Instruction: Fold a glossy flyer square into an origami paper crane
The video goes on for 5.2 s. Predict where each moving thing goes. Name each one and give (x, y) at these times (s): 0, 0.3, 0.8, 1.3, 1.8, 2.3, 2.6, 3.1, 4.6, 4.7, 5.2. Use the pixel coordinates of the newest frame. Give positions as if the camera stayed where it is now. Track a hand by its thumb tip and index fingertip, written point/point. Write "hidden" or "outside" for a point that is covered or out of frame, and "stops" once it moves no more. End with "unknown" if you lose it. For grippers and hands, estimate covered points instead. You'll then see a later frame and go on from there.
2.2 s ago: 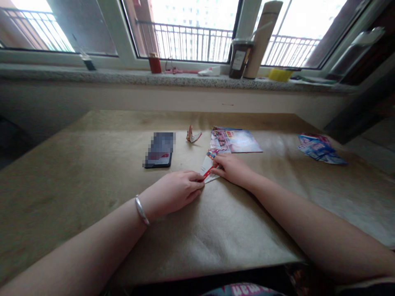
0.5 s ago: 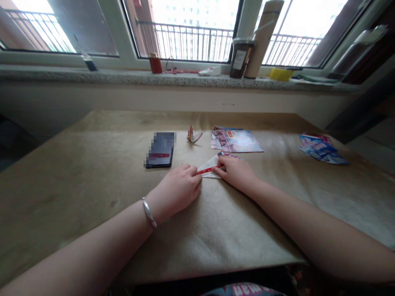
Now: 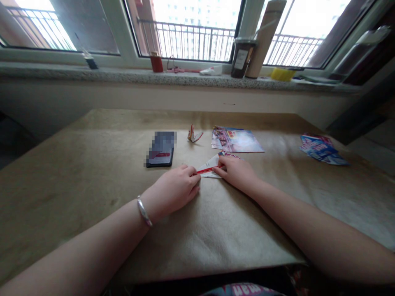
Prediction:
right hand: (214, 169)/(221, 170) (213, 168)/(220, 170) (212, 169)/(219, 171) (216, 169)/(217, 168) (212, 178)/(203, 177) (213, 179)/(210, 179) (217, 178)/(215, 180) (218, 173)/(216, 175) (228, 170)/(224, 172) (228, 171)/(224, 172) (232, 170)/(226, 171)

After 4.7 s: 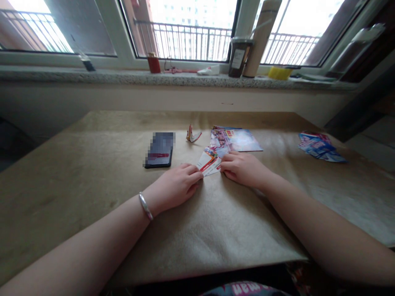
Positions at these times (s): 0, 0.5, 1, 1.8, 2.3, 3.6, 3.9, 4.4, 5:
left hand: (199, 183)/(204, 181) (200, 184)/(204, 181) (200, 185)/(203, 181) (200, 185)/(203, 181) (201, 184)/(207, 179) (195, 185)/(196, 185) (192, 184)/(193, 187) (192, 184)/(191, 187) (197, 179)/(200, 177)
right hand: (226, 170)/(222, 172) (229, 170)/(224, 170) (236, 168)/(232, 171) (238, 165)/(237, 168) (229, 166)/(228, 165) (233, 168)/(227, 169) (236, 166)/(231, 169) (237, 167)/(235, 169) (225, 171)/(221, 169)

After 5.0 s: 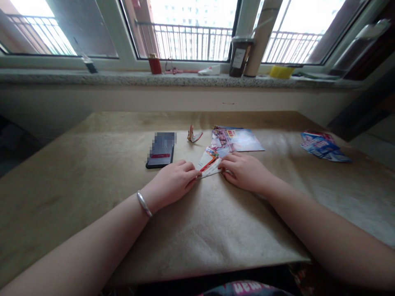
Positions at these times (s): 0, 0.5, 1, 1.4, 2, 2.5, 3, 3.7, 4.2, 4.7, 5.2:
glossy flyer square with red-edged white back: (211, 161) (209, 160) (208, 160) (209, 162) (209, 162) (204, 166) (206, 174) (206, 176) (205, 173) (205, 169) (205, 168)
left hand: (197, 179)/(200, 177) (196, 178)/(204, 177) (194, 178)/(205, 178) (195, 178)/(203, 180) (193, 179)/(203, 180) (201, 186)/(207, 186) (200, 182)/(203, 164) (199, 182)/(204, 163) (193, 175)/(202, 158) (192, 174)/(200, 164) (197, 177)/(197, 179)
right hand: (225, 172)/(222, 170) (216, 177)/(208, 175) (215, 175)/(208, 173) (220, 175)/(215, 175) (222, 174)/(219, 174) (215, 178)/(211, 171) (218, 183)/(211, 178) (210, 202)/(203, 168) (214, 189)/(207, 166) (213, 179)/(208, 166) (212, 183)/(211, 162)

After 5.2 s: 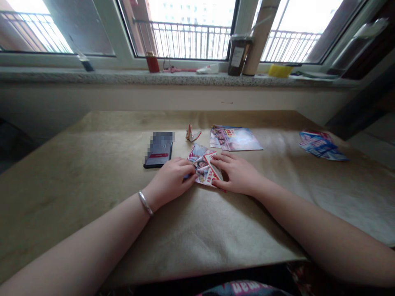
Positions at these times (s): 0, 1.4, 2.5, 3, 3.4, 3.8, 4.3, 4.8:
left hand: (197, 176)/(196, 178) (198, 181)/(204, 175) (190, 172)/(199, 174) (191, 175)/(191, 177) (188, 175)/(187, 176) (189, 173)/(185, 177) (190, 169)/(191, 166) (191, 170)/(195, 164)
right hand: (212, 182)/(211, 161) (223, 171)/(214, 159) (226, 172)/(215, 171) (224, 174)/(220, 176) (225, 170)/(224, 172) (224, 166)/(226, 169) (222, 169)/(226, 172) (221, 168)/(225, 172)

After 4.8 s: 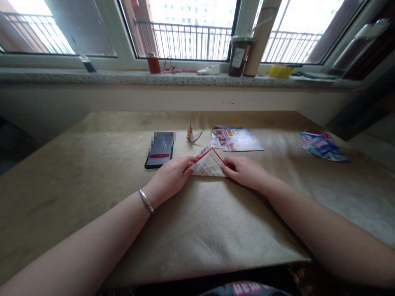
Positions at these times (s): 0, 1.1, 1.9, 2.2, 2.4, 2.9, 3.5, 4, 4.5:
left hand: (192, 170)/(196, 164) (199, 174)/(200, 173) (197, 177)/(206, 169) (196, 177)/(202, 171) (195, 177)/(202, 170) (195, 177)/(204, 173) (197, 177)/(206, 174) (198, 178)/(206, 178) (184, 179)/(191, 183)
right hand: (222, 168)/(226, 172) (218, 172)/(214, 171) (216, 176)/(214, 175) (218, 176)/(215, 168) (218, 175)/(215, 166) (217, 174)/(214, 171) (216, 173)/(211, 174) (220, 174)/(214, 177) (236, 171)/(230, 175)

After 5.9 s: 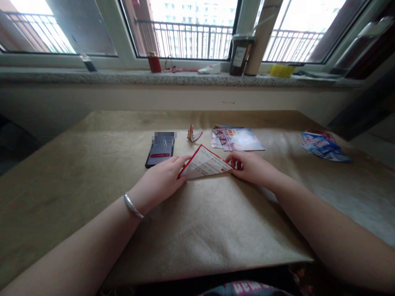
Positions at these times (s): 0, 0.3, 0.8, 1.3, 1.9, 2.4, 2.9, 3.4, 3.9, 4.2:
glossy flyer square with red-edged white back: (204, 164) (204, 160) (205, 168) (204, 174) (202, 175) (201, 172) (203, 170) (203, 164) stops
left hand: (184, 177)/(192, 159) (183, 169)/(189, 159) (194, 179)/(196, 181) (188, 186)/(193, 172) (183, 182)/(180, 175) (183, 182)/(178, 175) (180, 178)/(180, 175) (181, 177)/(180, 177) (189, 181)/(195, 176) (193, 183)/(193, 183)
right hand: (232, 170)/(227, 166) (231, 169)/(229, 169) (229, 174)/(226, 175) (227, 176)/(226, 176) (226, 177)/(218, 168) (224, 174)/(216, 165) (224, 174)/(217, 165) (228, 174)/(220, 168) (221, 189)/(214, 177) (223, 176)/(218, 177)

